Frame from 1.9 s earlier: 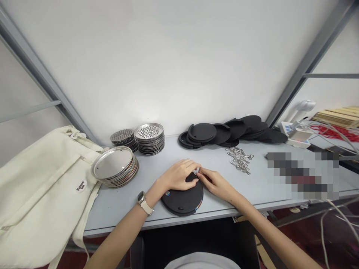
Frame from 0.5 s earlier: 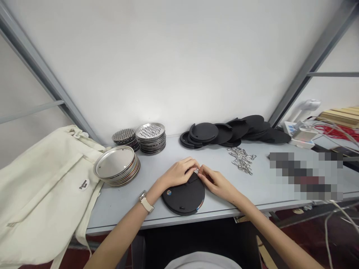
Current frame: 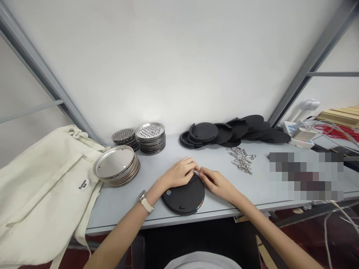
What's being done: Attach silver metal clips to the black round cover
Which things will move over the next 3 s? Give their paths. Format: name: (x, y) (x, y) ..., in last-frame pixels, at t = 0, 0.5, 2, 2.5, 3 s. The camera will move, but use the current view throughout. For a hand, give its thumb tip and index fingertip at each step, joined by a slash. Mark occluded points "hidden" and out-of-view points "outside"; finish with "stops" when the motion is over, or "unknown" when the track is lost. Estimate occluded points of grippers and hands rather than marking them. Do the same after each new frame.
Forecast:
left hand: (194, 171)/(198, 174) (198, 179)/(196, 174) stops

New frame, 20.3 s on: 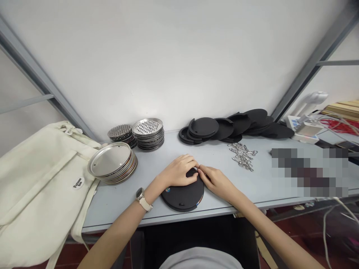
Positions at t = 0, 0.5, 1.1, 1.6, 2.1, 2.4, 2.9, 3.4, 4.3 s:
right hand: (200, 171)/(197, 175) (200, 172)/(198, 176) (200, 172)/(201, 178) (200, 172)/(202, 178) stops

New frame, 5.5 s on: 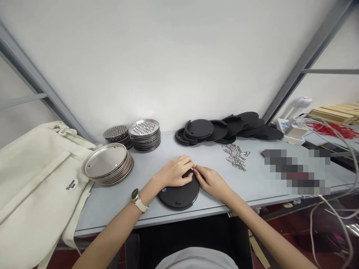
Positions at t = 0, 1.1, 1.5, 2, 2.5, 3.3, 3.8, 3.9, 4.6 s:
left hand: (191, 173)/(193, 171) (192, 172)/(196, 171) (192, 172)/(195, 171) (187, 181)/(195, 169) (182, 185)/(193, 167) (183, 188)/(195, 168) stops

